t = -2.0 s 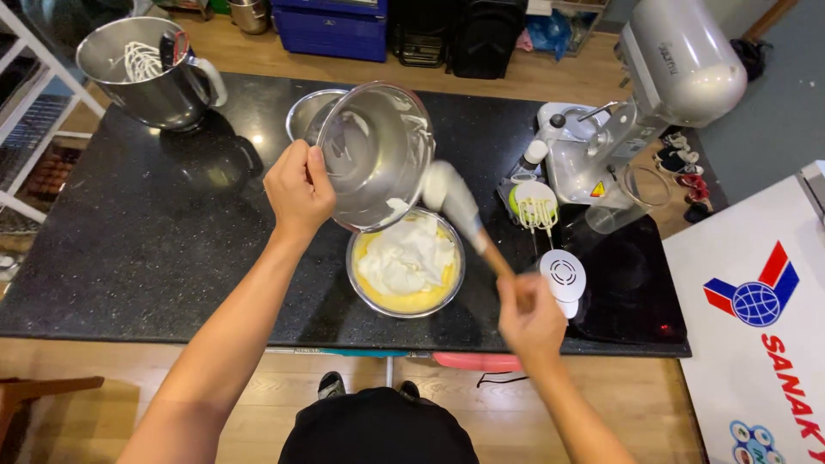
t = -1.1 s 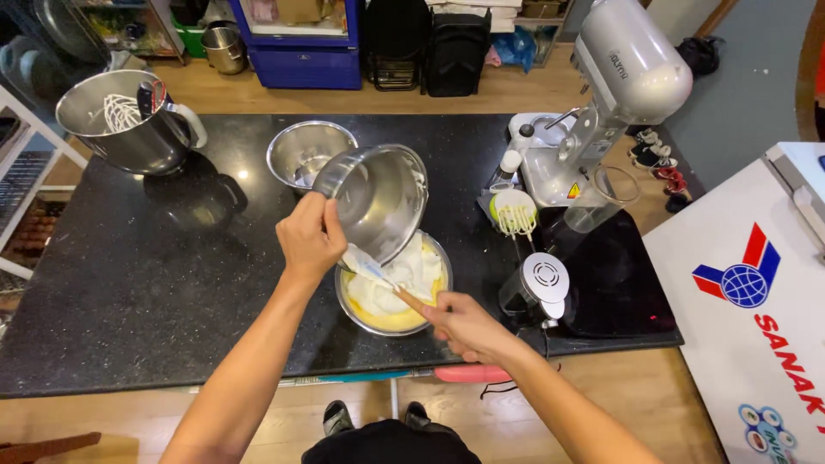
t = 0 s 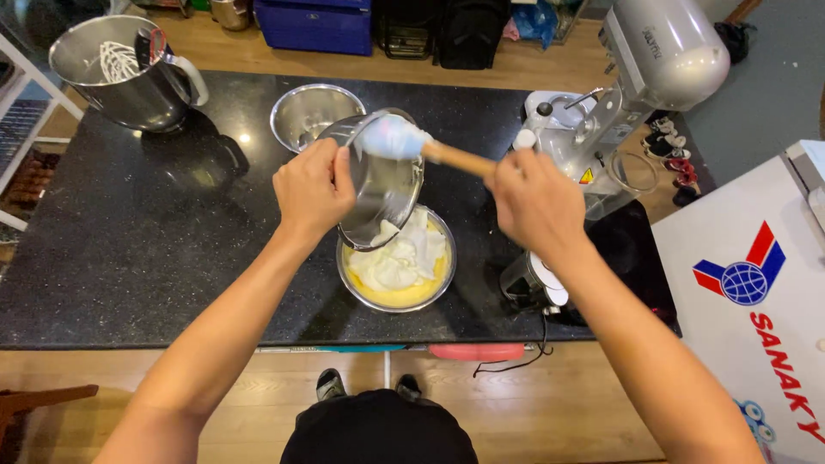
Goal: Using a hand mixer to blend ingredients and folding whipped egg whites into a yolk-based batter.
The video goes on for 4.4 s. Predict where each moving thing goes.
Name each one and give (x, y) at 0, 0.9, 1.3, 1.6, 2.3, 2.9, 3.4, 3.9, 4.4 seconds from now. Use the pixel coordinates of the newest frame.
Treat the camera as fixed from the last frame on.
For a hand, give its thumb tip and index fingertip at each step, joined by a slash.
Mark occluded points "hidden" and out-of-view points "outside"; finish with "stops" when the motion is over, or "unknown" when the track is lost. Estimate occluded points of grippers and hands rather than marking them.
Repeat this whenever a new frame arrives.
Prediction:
steel bowl with egg white residue: (374, 182) (372, 164) (387, 186) (386, 182) (403, 174) (375, 180) (346, 184) (340, 153) (315, 159)
blue spatula with wooden handle: (432, 151) (453, 245) (428, 163) (427, 136) (384, 246) (373, 218) (397, 175) (381, 231) (411, 250)
left hand: (340, 148)/(329, 166) (303, 158)/(298, 181) (321, 167)/(310, 189) (329, 173)/(319, 192) (325, 186)/(324, 205) (298, 187)/(300, 210) (292, 141)/(279, 163) (273, 136)/(269, 162) (264, 129)/(259, 153)
right hand: (490, 182)/(503, 179) (488, 285)/(504, 288) (469, 169)/(465, 162) (480, 160)/(466, 153) (414, 272)/(430, 283) (406, 243)/(406, 256) (460, 198)/(467, 195) (419, 260)/(427, 268) (456, 282)/(464, 276)

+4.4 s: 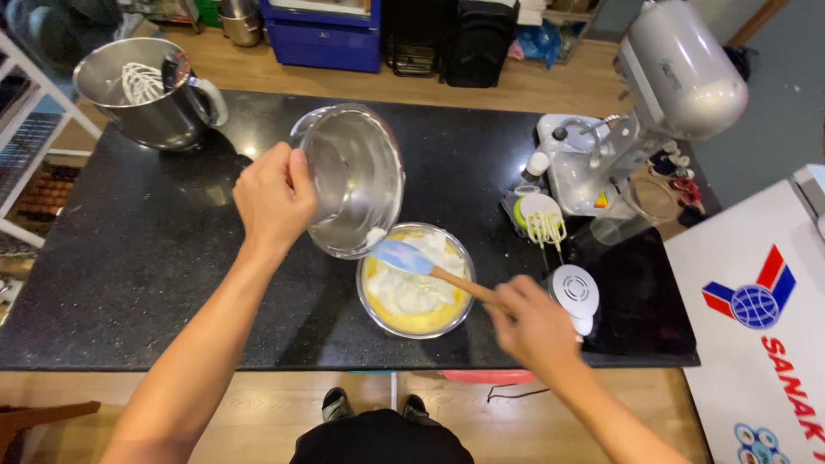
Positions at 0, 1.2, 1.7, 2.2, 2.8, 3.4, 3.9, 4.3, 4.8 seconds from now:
steel bowl with egg white residue: (349, 180) (243, 220) (245, 211) (252, 191) (273, 193) stops
blue spatula with wooden handle: (440, 272) (421, 255) (283, 225) (263, 214) (268, 223) stops
black and silver hand mixer: (569, 296) (569, 296) (569, 296) (569, 296) (569, 296) (541, 306) (484, 296) (442, 290) (459, 275)
steel bowl of yellow batter: (415, 280) (415, 280) (415, 280) (415, 280) (415, 280) (396, 273) (420, 277) (425, 272) (426, 275)
left hand: (300, 149)/(293, 173) (193, 232)/(202, 249) (214, 241)/(233, 252) (228, 230)/(240, 236) (317, 272)/(335, 285) (335, 239)/(352, 264) (349, 273)/(376, 287) (344, 240)/(369, 261) (341, 244)/(369, 270)
right hand: (488, 308)/(497, 303) (444, 300)/(460, 309) (299, 256)/(307, 263) (269, 232)/(272, 242) (464, 291)/(481, 291) (522, 317)/(539, 316) (501, 291)/(506, 304) (437, 269)/(461, 282) (452, 259)/(472, 267)

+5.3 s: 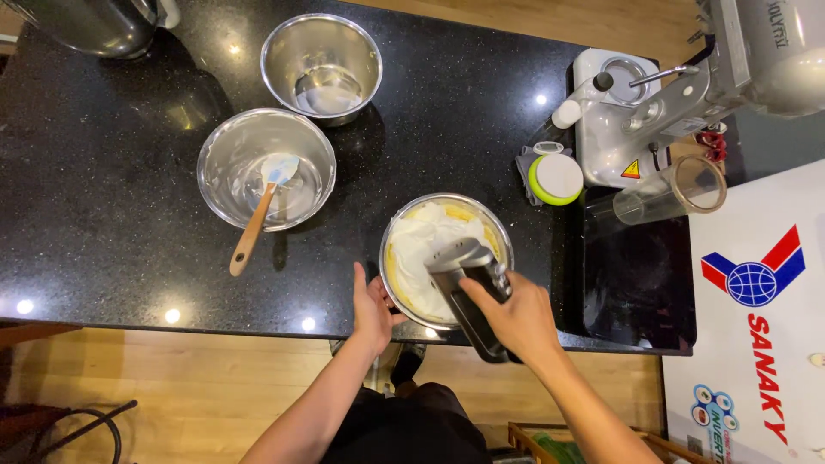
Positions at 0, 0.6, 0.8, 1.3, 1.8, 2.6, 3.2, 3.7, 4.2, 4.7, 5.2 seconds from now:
black and silver hand mixer: (472, 287) (499, 316) (470, 279) (511, 297) (487, 250) (477, 237) (473, 277) (514, 303) (478, 238) (471, 299) (510, 288)
left hand: (352, 265)/(399, 274) (381, 197)/(396, 226) (378, 189)/(398, 227) (334, 245)/(391, 257) (365, 272)/(408, 289) (372, 187)/(384, 229) (356, 265)/(403, 269) (375, 203)/(389, 232) (356, 193)/(383, 238) (347, 267)/(403, 272) (356, 226)/(384, 254)
right hand: (466, 287)/(485, 289) (487, 312)/(514, 277) (456, 277)/(483, 249) (499, 297)/(520, 262) (474, 259)/(502, 224) (465, 247)/(492, 208) (459, 279)/(485, 242) (499, 301)/(526, 260) (460, 253)/(485, 208) (454, 306)/(484, 261) (494, 292)/(525, 247)

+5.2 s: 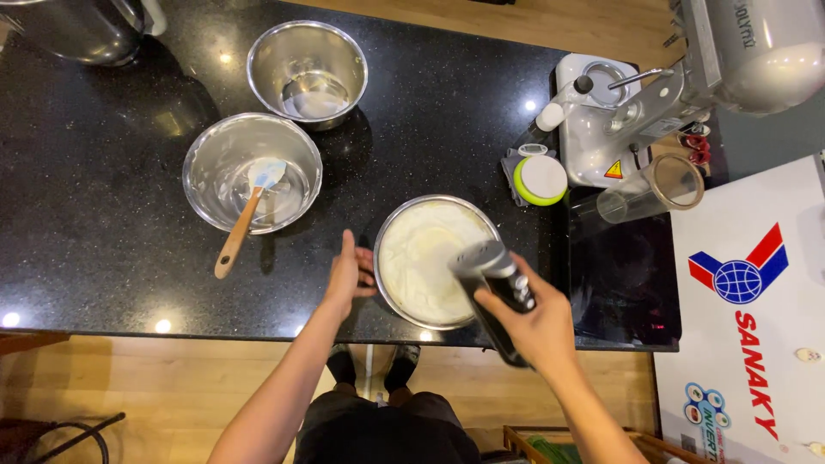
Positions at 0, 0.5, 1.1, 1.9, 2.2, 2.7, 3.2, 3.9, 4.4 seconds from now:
black and silver hand mixer: (496, 291) (463, 236) (463, 295) (458, 258) (515, 258) (463, 266) (495, 303) (509, 290) (491, 248)
left hand: (344, 233)/(373, 260) (372, 191)/(386, 234) (348, 278)/(399, 280) (382, 180)/(391, 224) (337, 204)/(366, 244) (347, 280)/(391, 274) (376, 186)/(397, 217) (331, 245)/(386, 266) (348, 261)/(390, 276)
right hand: (479, 295)/(509, 251) (445, 250)/(467, 208) (447, 303)/(475, 257) (438, 265)/(468, 225) (498, 255)/(517, 226) (449, 269)/(464, 254) (483, 299)/(495, 271) (492, 294)/(520, 254) (475, 251)/(505, 214)

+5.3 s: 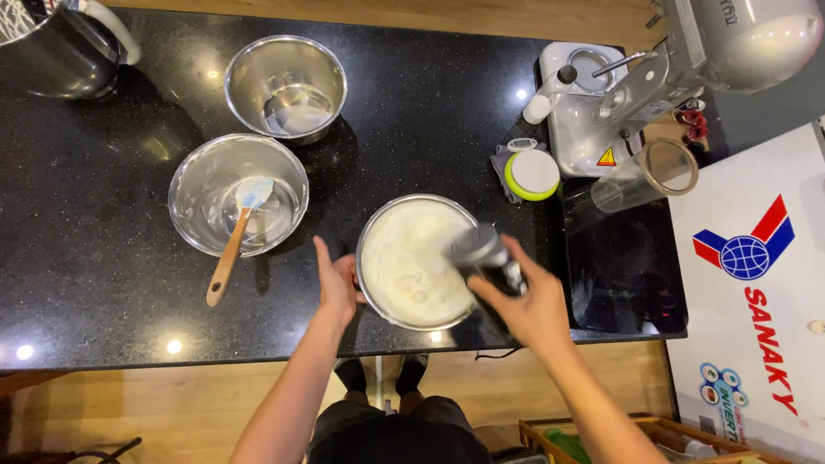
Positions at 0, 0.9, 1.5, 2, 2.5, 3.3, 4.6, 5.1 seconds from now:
black and silver hand mixer: (487, 267) (476, 315) (488, 270) (460, 253) (439, 290) (446, 291) (484, 305) (476, 255)
left hand: (313, 240)/(356, 270) (354, 219)/(381, 248) (308, 243)/(352, 271) (340, 280)/(387, 291) (378, 193)/(395, 232) (338, 291)/(386, 285) (314, 256)/(371, 271) (337, 268)/(372, 294)
right hand: (470, 285)/(494, 237) (464, 315)/(486, 271) (471, 284)/(495, 235) (445, 259)/(466, 222) (423, 296)/(447, 246) (433, 297)/(455, 252) (466, 311)/(492, 264) (462, 263)/(482, 219)

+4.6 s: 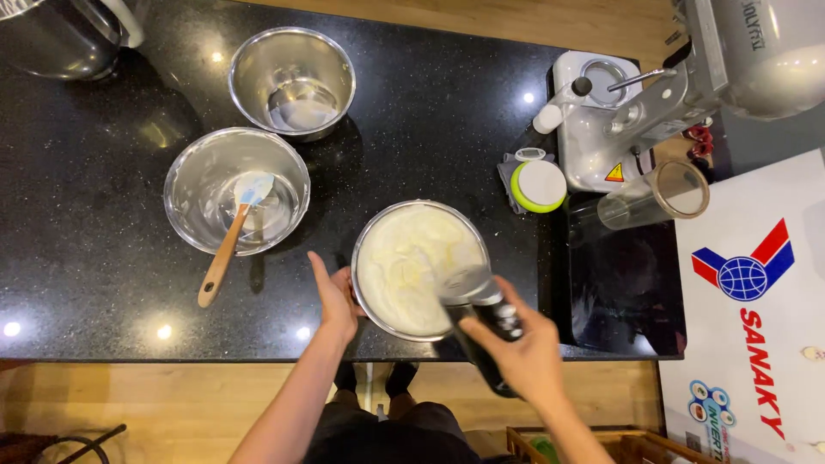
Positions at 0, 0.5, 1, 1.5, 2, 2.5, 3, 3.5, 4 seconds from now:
black and silver hand mixer: (482, 317) (477, 267) (438, 234) (473, 323) (494, 292) (444, 237) (450, 322) (487, 309) (449, 233)
left hand: (310, 256)/(368, 274) (333, 269)/(368, 296) (346, 190)/(364, 233) (317, 277)/(371, 287) (339, 246)/(370, 272) (340, 196)/(376, 242) (317, 291)/(375, 289) (328, 237)/(361, 256) (329, 206)/(370, 248)
right hand: (464, 323)/(492, 276) (463, 274)/(485, 230) (420, 246)/(443, 197) (460, 328)/(485, 279) (480, 301)/(501, 256) (429, 253)/(456, 204) (434, 329)/(464, 281) (468, 316)/(493, 270) (432, 249)/(460, 202)

